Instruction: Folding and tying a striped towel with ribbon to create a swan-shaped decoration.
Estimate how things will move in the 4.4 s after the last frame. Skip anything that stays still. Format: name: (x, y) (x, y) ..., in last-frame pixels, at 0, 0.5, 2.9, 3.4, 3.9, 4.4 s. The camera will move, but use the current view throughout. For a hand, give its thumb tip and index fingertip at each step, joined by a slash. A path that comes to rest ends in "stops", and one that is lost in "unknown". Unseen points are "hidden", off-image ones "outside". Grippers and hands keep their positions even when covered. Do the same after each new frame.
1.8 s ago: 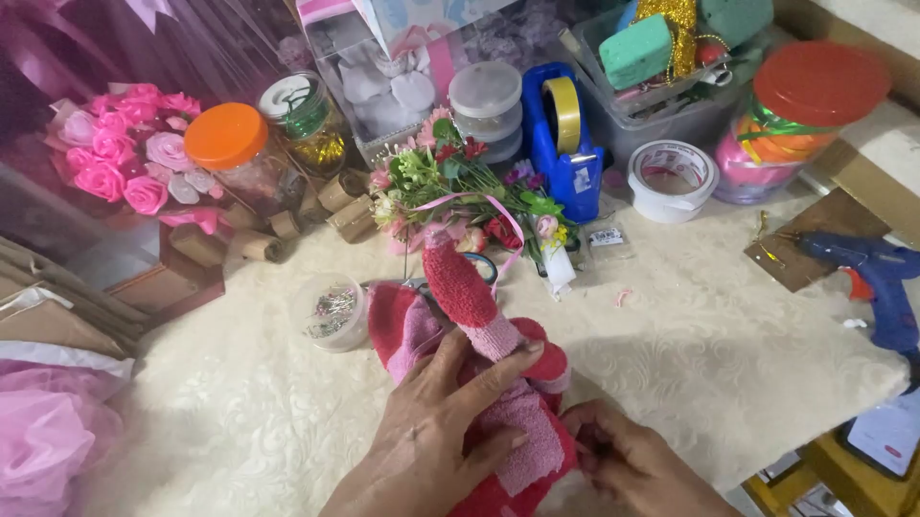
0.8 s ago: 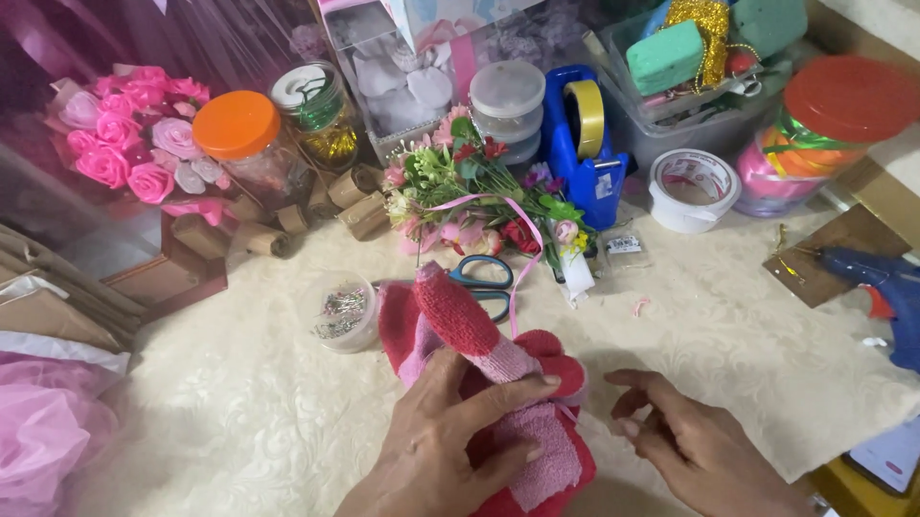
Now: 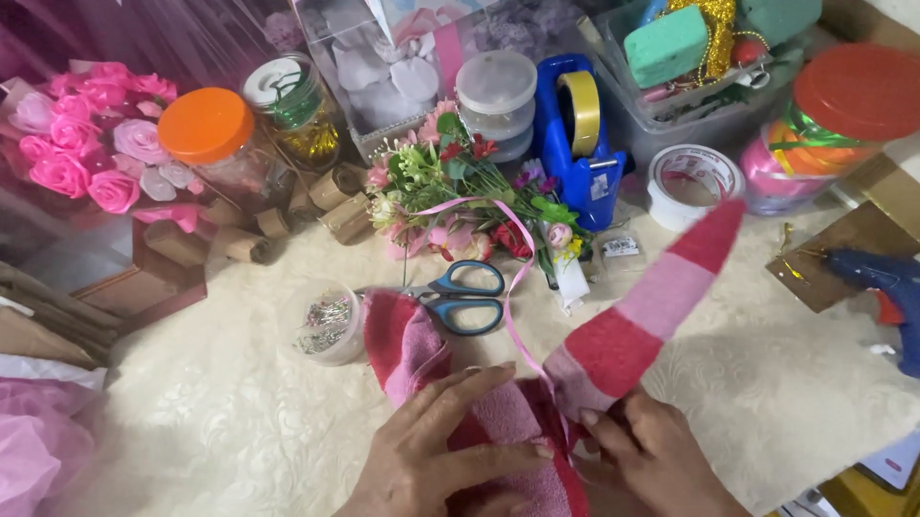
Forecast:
red and pink striped towel: (510, 416) (494, 428) outside outside (397, 509) (393, 471)
thin pink ribbon: (529, 359) (569, 364) (554, 372) (553, 365) (563, 359) (571, 341)
left hand: (530, 493)/(542, 451) outside/(498, 441) unknown
right hand: (587, 417)/(594, 422) (615, 421)/(618, 454) outside/(413, 502) (550, 465)/(539, 439) (588, 419)/(574, 414) (590, 451)/(601, 428)

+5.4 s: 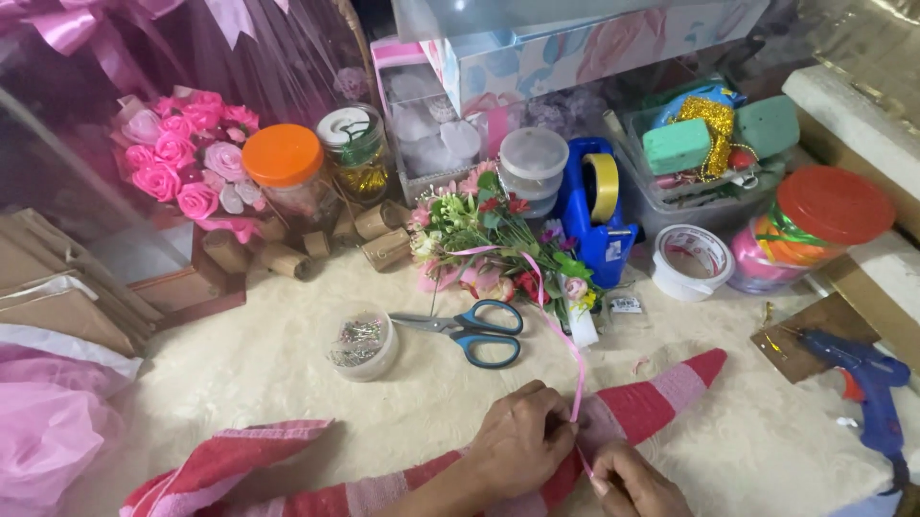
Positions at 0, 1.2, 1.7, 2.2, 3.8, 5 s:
red and pink striped towel: (431, 474) (399, 488) (382, 488) (359, 473) hidden outside
thin pink ribbon: (579, 381) (572, 388) (575, 373) (576, 369) hidden (418, 414)
left hand: (567, 427)/(561, 428) (579, 453)/(582, 449) (571, 444)/(583, 430) (571, 448)/(565, 439) outside outside

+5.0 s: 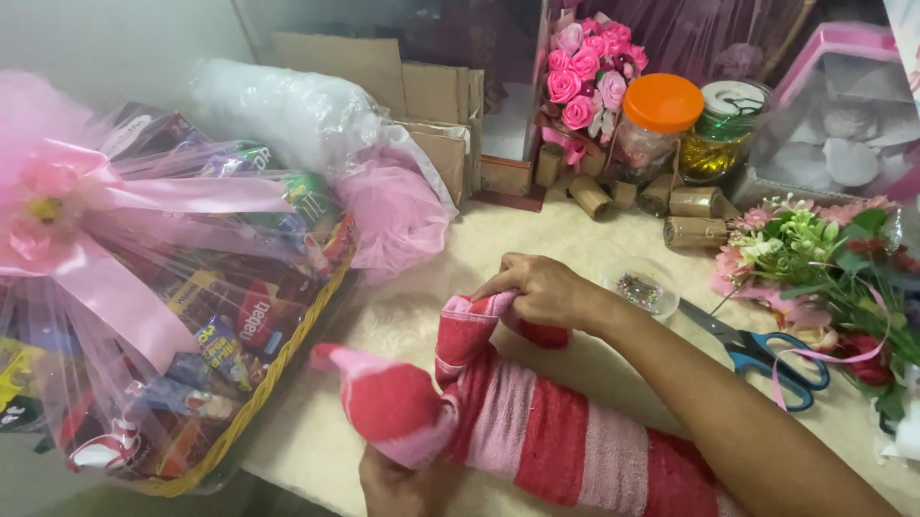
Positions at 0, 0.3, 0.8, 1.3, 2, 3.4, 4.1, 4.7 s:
red and pink striped towel: (553, 431) (559, 441) (560, 445) (586, 445) (591, 456) (658, 452) (694, 471) (736, 497)
small clear tub of pins: (641, 292) (641, 292) (641, 292) (630, 272) (634, 242) stops
left hand: (436, 417)/(412, 394) (459, 431)/(444, 420) (501, 435)/(450, 356) (500, 439)/(486, 362) (497, 454)/(503, 372) outside/(637, 453) outside/(719, 495) outside/(746, 464)
right hand: (525, 303)/(472, 304) (535, 314)/(492, 313) (550, 345)/(516, 328) (646, 304)/(597, 263) (493, 353)/(460, 299) (680, 409)/(653, 375) (689, 433)/(657, 392) (763, 468)/(737, 431)

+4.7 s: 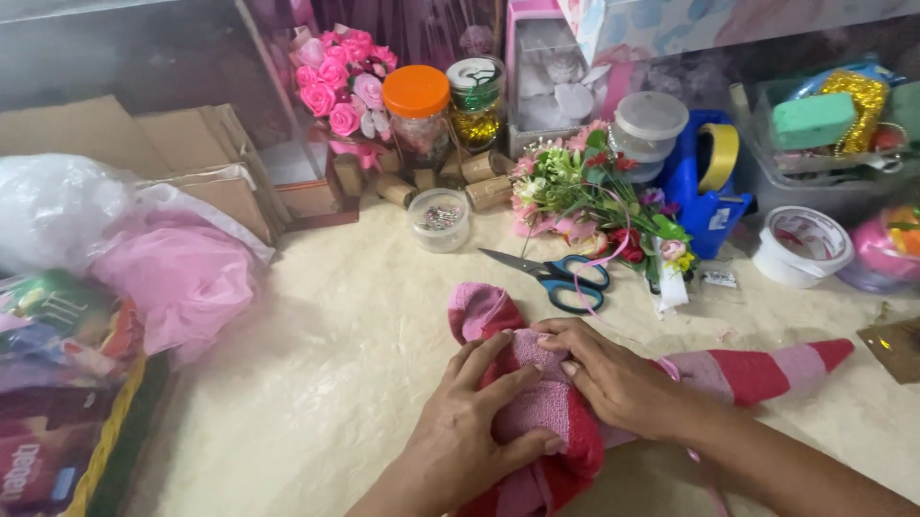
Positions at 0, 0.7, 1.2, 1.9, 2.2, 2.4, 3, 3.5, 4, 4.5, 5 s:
red and pink striped towel: (546, 402) (610, 371) (611, 365) (627, 381) (664, 388) (669, 397) (685, 393) (671, 398) (660, 397) (674, 401) (688, 391)
thin pink ribbon: (586, 304) (586, 304) (586, 304) (679, 395) (725, 469) (725, 469) (732, 431) (651, 244) (644, 247) (643, 248) (763, 441)
left hand: (557, 443)/(540, 372) (639, 405)/(639, 356) (675, 409)/(708, 328) (639, 429)/(625, 341) (667, 433)/(664, 342) (695, 431)/(682, 339) (696, 427)/(689, 338) (704, 425)/(689, 339) (684, 414)/(663, 317) (692, 453)/(692, 314) (685, 441)/(684, 313)
right hand: (564, 368)/(537, 348) (670, 349)/(641, 332) (685, 442)/(678, 416) (678, 435)/(668, 409) (806, 429)/(801, 402) (767, 438)/(753, 415) (717, 457)/(707, 469) (669, 453)/(714, 371) (666, 442)/(691, 399) (674, 444)/(704, 387) (766, 499)/(759, 516)

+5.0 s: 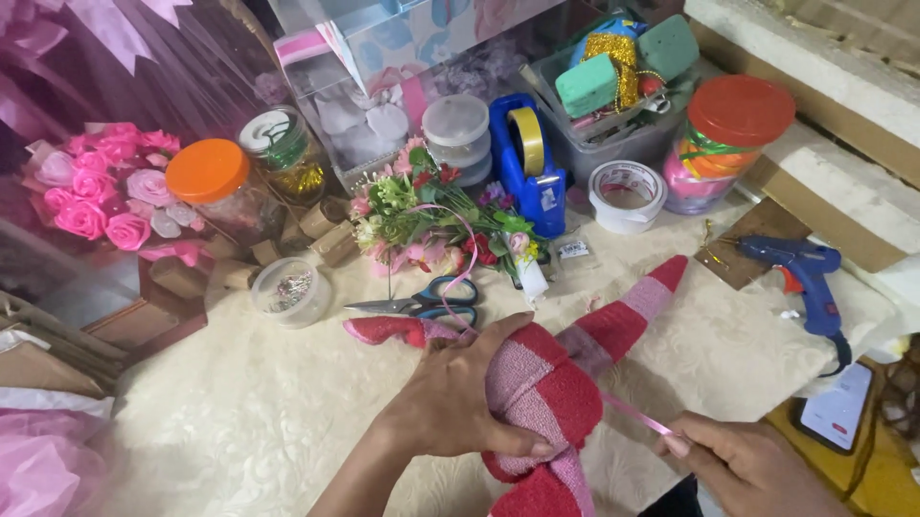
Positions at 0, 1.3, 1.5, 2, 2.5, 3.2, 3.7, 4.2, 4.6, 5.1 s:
red and pink striped towel: (543, 395) (534, 402) (531, 400) (511, 420) (417, 430) (313, 436) (338, 420) (318, 423) (316, 429) (325, 429)
thin pink ribbon: (625, 409) (625, 383) (628, 369) (590, 377) (420, 345) (362, 242) (317, 350) (311, 350) (312, 355) (354, 239)
left hand: (545, 455)/(526, 312) (532, 473)/(516, 325) (527, 478)/(515, 329) (489, 502)/(495, 343) (388, 516)/(409, 348) outside/(262, 375) (323, 509)/(303, 355) (295, 496)/(296, 350) (270, 404)/(300, 349) (289, 399)/(312, 345)
right hand: (662, 446)/(662, 462) (661, 383)/(652, 353) (638, 366)/(630, 344) (565, 389)/(552, 361) (471, 378)/(492, 394) (353, 377)/(369, 373) (385, 354)/(414, 366) (380, 360)/(394, 367) (374, 373)/(384, 368) (377, 359)/(378, 357)

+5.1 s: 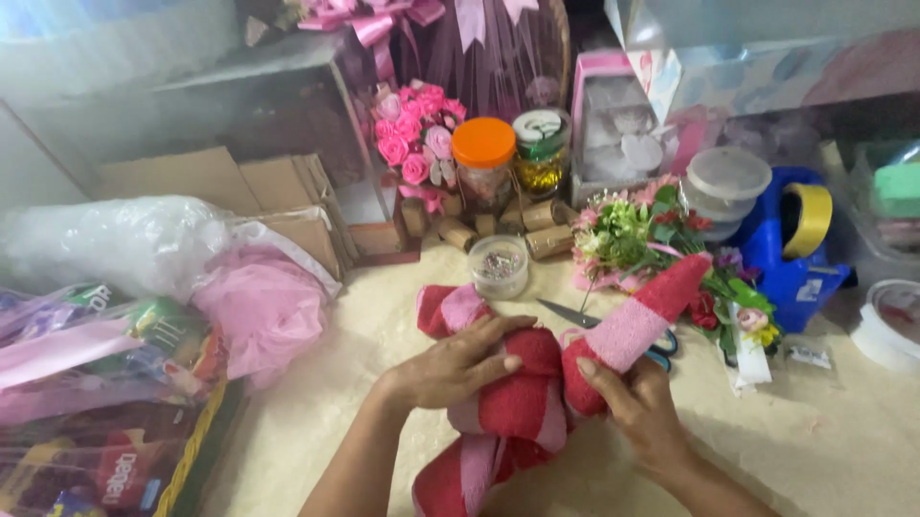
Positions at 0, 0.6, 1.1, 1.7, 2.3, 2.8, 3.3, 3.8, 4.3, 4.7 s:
red and pink striped towel: (517, 395) (545, 397) (552, 392) (554, 401) (571, 368) (571, 368) (570, 367) (555, 378) (561, 388) (560, 385)
thin pink ribbon: (661, 248) (662, 243) (697, 296) (679, 295) (644, 246) (663, 272) (678, 293) (638, 383) (604, 443) (604, 443)
left hand: (517, 355)/(533, 319) (540, 382)/(568, 323) (566, 383)/(574, 317) (570, 392)/(582, 323) (571, 400)/(582, 323) (599, 407)/(573, 333) (585, 394)/(563, 348) (572, 389)/(551, 360) (578, 398)/(557, 366) (578, 401)/(560, 354)
right hand: (583, 359)/(576, 357) (587, 356)/(578, 359) (580, 360)/(575, 368) (586, 365)/(591, 389) (608, 376)/(614, 389) unknown

